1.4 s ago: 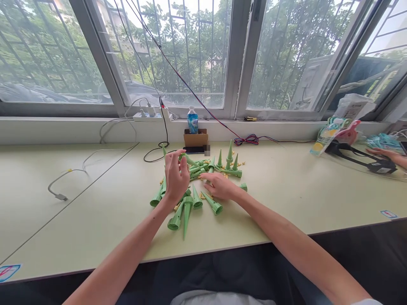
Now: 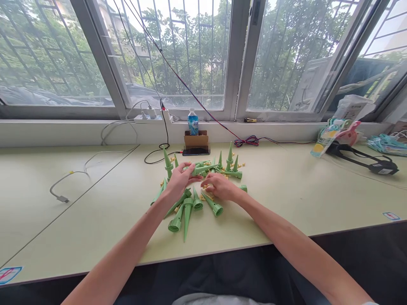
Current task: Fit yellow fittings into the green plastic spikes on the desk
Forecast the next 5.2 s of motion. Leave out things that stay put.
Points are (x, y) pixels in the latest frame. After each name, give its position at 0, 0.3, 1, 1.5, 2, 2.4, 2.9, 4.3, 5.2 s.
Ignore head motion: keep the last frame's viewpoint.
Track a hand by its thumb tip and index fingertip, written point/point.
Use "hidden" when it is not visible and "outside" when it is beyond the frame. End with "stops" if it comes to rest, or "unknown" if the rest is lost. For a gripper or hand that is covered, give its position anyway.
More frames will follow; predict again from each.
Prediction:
small yellow fitting: (203, 186) (204, 186) (208, 173) (207, 174) (208, 170) (208, 168) (206, 170) (207, 171) (206, 173)
left hand: (197, 163)/(194, 166) (203, 167)/(199, 174) (208, 173)/(204, 176) (207, 175)/(203, 181) (204, 173)/(205, 173) (204, 173)/(205, 172) (205, 172)/(204, 171) (207, 172)/(203, 173) (207, 173)/(204, 175)
right hand: (208, 188)/(201, 188) (207, 189)/(202, 189) (208, 177)/(205, 179) (208, 176)/(204, 176) (209, 171)/(207, 172) (210, 169)/(208, 171) (208, 170)/(208, 172) (210, 171)/(209, 173) (207, 172)/(213, 180)

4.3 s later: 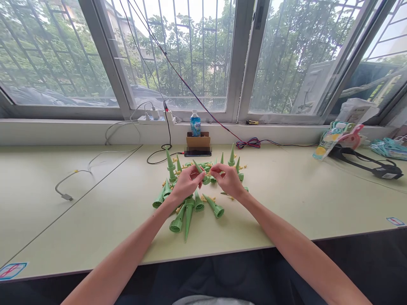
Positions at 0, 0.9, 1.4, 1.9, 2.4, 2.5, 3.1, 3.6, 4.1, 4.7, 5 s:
left hand: (209, 173)/(205, 174) (209, 174)/(206, 176) (208, 175)/(206, 178) (208, 174)/(205, 177) (208, 175)/(206, 177) (209, 175)/(206, 178) (206, 172)/(204, 174) (206, 172)/(202, 179) (208, 176)/(202, 182) (207, 174)/(203, 180) (208, 175)/(205, 180)
right hand: (212, 172)/(211, 174) (209, 173)/(214, 182) (209, 174)/(211, 178) (209, 177)/(210, 181) (210, 174)/(216, 184) (210, 173)/(216, 185) (207, 179)/(208, 178) (208, 177)/(213, 183) (210, 176)/(218, 183) (210, 174)/(214, 183) (210, 175)/(211, 180)

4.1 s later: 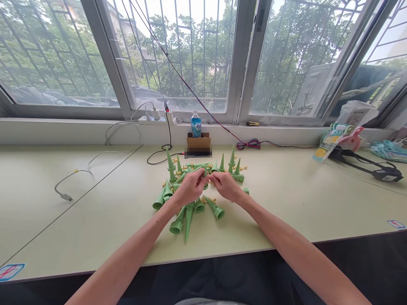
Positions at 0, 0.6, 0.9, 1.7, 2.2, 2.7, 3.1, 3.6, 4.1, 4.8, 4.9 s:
left hand: (209, 177)/(202, 183) (208, 175)/(204, 181) (209, 176)/(205, 181) (205, 172)/(203, 178) (207, 174)/(204, 179) (207, 173)/(205, 178) (203, 169)/(202, 175) (205, 170)/(202, 176) (208, 174)/(202, 181) stops
right hand: (211, 177)/(218, 184) (211, 175)/(214, 184) (210, 176)/(211, 181) (207, 181)/(207, 179) (210, 179)/(213, 186) (209, 177)/(215, 187) (205, 183)/(205, 178) (206, 180)/(209, 183) (210, 177)/(218, 184) (210, 175)/(212, 181) (210, 175)/(211, 181)

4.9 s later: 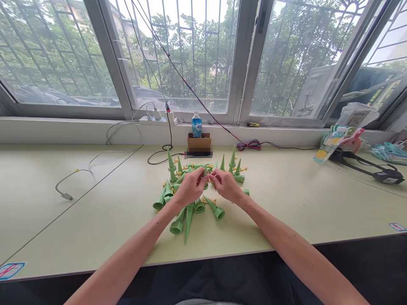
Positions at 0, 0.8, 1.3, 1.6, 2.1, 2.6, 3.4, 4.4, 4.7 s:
right hand: (211, 176)/(212, 181) (211, 176)/(212, 181) (207, 182)/(208, 181) (208, 183)/(210, 184) (209, 181)/(213, 189) (206, 184)/(206, 181) (208, 180)/(212, 186) (210, 175)/(216, 186) (211, 177)/(218, 187)

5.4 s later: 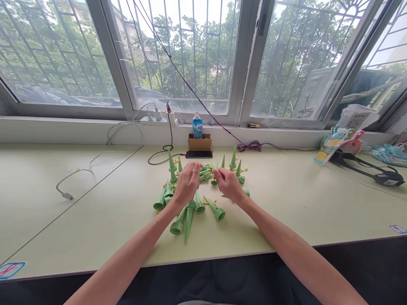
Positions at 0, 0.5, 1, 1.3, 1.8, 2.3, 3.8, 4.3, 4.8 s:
green plastic spike: (205, 175) (208, 177) (211, 182) (210, 180) (209, 178) (208, 173) (207, 175) (209, 177) (210, 179)
left hand: (199, 164)/(204, 170) (210, 169)/(209, 173) (212, 177)/(209, 172) (213, 179)/(210, 174) (213, 176)/(209, 169) (205, 166)/(208, 189) (213, 177)/(210, 173) (209, 170)/(207, 189) (215, 181)/(205, 185)

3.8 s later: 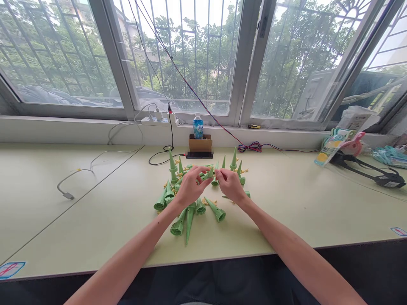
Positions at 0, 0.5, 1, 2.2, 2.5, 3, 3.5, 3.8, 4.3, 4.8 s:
left hand: (213, 178)/(210, 173) (210, 171)/(208, 189) (216, 182)/(206, 185) (209, 170)/(207, 186) (210, 172)/(202, 184) (216, 181)/(211, 183) (215, 183)/(212, 183) (212, 179)/(209, 174) (211, 173)/(207, 188) (215, 182)/(212, 176)

